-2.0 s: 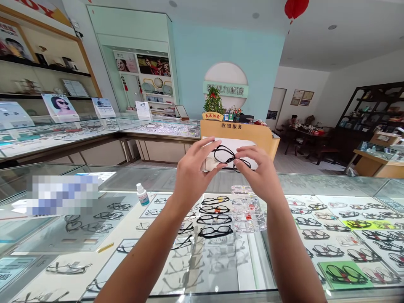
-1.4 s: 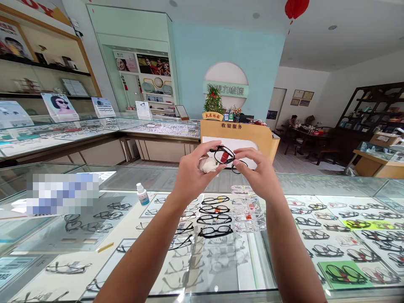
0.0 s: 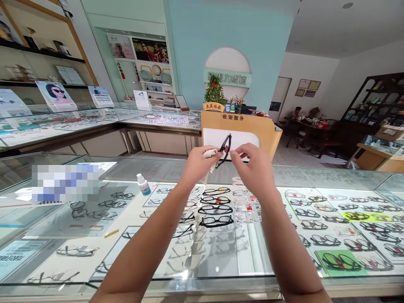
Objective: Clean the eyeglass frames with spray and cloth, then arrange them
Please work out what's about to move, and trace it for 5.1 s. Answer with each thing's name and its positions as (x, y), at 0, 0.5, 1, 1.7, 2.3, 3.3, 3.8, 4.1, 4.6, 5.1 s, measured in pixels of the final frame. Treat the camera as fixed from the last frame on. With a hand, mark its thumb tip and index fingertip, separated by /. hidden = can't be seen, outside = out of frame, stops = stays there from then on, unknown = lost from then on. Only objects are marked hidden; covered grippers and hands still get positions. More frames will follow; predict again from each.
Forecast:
black eyeglasses with red tag: (224, 151) (220, 181) (219, 183) (217, 186) stops
cream cleaning cloth: (209, 157) (216, 177) (193, 188) (141, 212) (122, 221) (111, 227) stops
thin-rimmed eyeglasses: hidden hidden hidden (173, 232) (173, 232) (214, 234) (225, 238) (223, 239) (224, 237) (227, 241)
left hand: (224, 154)/(221, 156) (217, 183)/(217, 180) unknown
right hand: (232, 152)/(232, 160) (234, 156)/(253, 172) (230, 156)/(248, 175) (212, 203)/(248, 224) (236, 239)/(254, 253) (229, 255)/(230, 254) (228, 260)/(230, 256) (232, 253)/(233, 251) (262, 235)/(266, 216) (235, 243)/(236, 244)

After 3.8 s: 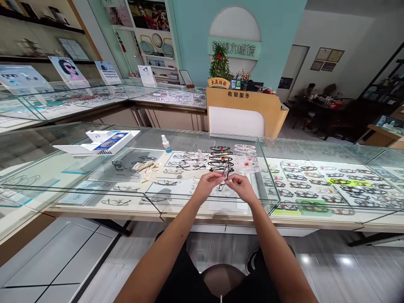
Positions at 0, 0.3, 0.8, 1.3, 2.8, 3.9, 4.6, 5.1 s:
small spray bottle: (166, 144) (166, 144) (166, 144) (166, 144) (166, 144) (162, 143) (181, 182) (204, 198)
thin-rimmed eyeglasses: (225, 176) (223, 177) (224, 176) (226, 179) (223, 176) (234, 174) (244, 184) (222, 207)
left hand: (224, 178)/(222, 178) (223, 176)/(222, 176) (224, 177)/(223, 179) (226, 178)/(225, 179) (223, 180)/(223, 180) (171, 136)/(169, 138) (172, 158)/(187, 190) (212, 185)/(209, 205)
right hand: (226, 181)/(227, 183) (228, 178)/(229, 181) (249, 169)/(253, 160) (230, 176)/(232, 178) (223, 183)/(220, 175) (232, 176)/(227, 174) (240, 188)/(235, 191) (222, 209)/(216, 216)

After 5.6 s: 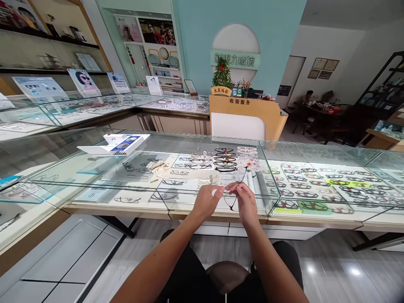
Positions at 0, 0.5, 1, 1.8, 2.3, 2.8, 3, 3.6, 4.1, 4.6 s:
cream cleaning cloth: (159, 168) (159, 168) (159, 168) (156, 167) (155, 168) (195, 190) (215, 196) (218, 199) (220, 191) (219, 195)
small spray bottle: (216, 193) (168, 171) (125, 168) stops
thin-rimmed eyeglasses: (234, 194) (245, 192) (244, 190) (240, 191) (243, 195) (237, 192) (231, 198) (231, 200) (226, 204) (227, 204)
left hand: (223, 186)/(215, 201) (169, 165)/(175, 171) (134, 169)/(130, 172) (160, 171)/(154, 173) (153, 163)/(150, 170) (184, 162)/(179, 174) (212, 180)/(209, 189) (219, 180)/(212, 190) (222, 183)/(222, 187) (225, 185)/(220, 191)
right hand: (237, 187)/(232, 194) (247, 187)/(242, 192) (246, 186)/(241, 190) (243, 186)/(238, 189) (246, 188)/(240, 191) (237, 191)/(229, 195) (232, 192)/(225, 198) (232, 196)/(224, 200) (226, 197)/(219, 205) (227, 199)/(222, 209)

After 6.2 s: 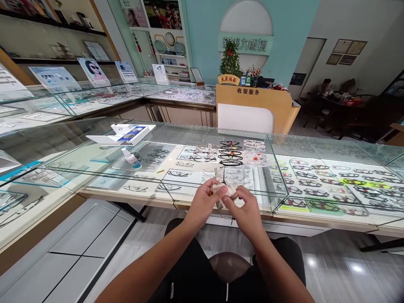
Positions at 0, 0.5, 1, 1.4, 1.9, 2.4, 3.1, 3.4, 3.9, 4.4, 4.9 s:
cream cleaning cloth: (222, 194) (225, 193) (224, 195) (224, 196) (225, 192) (225, 190) (230, 209) (227, 213) (228, 213) (228, 211) (231, 209)
thin-rimmed eyeglasses: (229, 199) (228, 201) (231, 204) (230, 205) (229, 205) (228, 203) (238, 198) (236, 200) (234, 200) (236, 200) (237, 199)
left hand: (229, 188)/(221, 189) (229, 189)/(229, 187) (232, 193)/(229, 192) (226, 184)/(225, 192) (226, 182)/(226, 189) (225, 182)/(225, 187) (225, 193)/(229, 204) (230, 195)/(237, 200) (230, 195)/(234, 206) (237, 210)/(236, 207) (236, 203)/(236, 206)
right hand: (225, 196)/(231, 206) (227, 198)/(231, 208) (229, 202)/(228, 211) (227, 205)/(224, 211) (226, 201)/(222, 209) (226, 200)/(222, 208) (240, 189)/(235, 196) (234, 191)/(228, 197) (233, 193)/(231, 196) (236, 192)/(234, 197) (239, 190)/(236, 195)

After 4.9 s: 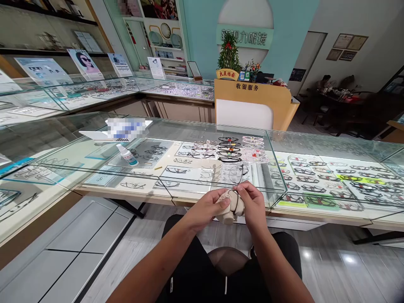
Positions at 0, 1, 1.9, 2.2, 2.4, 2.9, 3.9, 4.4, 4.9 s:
cream cleaning cloth: (229, 205) (227, 203) (158, 157) stops
thin-rimmed eyeglasses: (236, 195) (242, 194) (246, 190) (224, 198) (224, 198) (220, 195) (217, 193) (218, 184) (217, 178)
left hand: (234, 199)/(234, 202) (223, 184)/(224, 195) (167, 148)/(161, 144) (215, 184)/(215, 167) (218, 186)/(220, 177) (215, 188)/(222, 185) (207, 196)/(213, 187) (218, 193)/(219, 191) (214, 181)/(213, 184)
right hand: (238, 186)/(235, 192) (247, 183)/(242, 189) (248, 187)/(247, 193) (229, 198)/(229, 204) (228, 197)/(227, 203) (226, 194)/(224, 199) (224, 196)/(220, 200) (221, 193)/(217, 190) (226, 193)/(223, 188)

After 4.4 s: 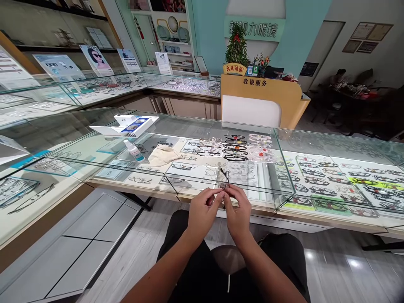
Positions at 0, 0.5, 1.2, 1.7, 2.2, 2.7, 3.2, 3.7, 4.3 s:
thin-rimmed eyeglasses: (225, 187) (224, 180) (206, 160) stops
dark-rimmed eyeglasses: (209, 153) (209, 153) (209, 153) (211, 152) (211, 143) (230, 181) (226, 186) (223, 191) (220, 188)
left hand: (223, 194)/(225, 191) (220, 181)/(218, 184) (204, 159)/(205, 160) (205, 152)/(205, 153) (206, 145)/(204, 147) (228, 179)/(226, 181) (226, 185)/(224, 187) (222, 191)/(221, 195) (220, 187)/(219, 190)
right hand: (226, 194)/(223, 190) (232, 194)/(228, 188) (252, 171)/(251, 178) (252, 172)/(254, 182) (255, 173)/(256, 184) (232, 186)/(231, 186) (239, 186)/(236, 188) (252, 181)/(250, 176) (233, 196)/(232, 188)

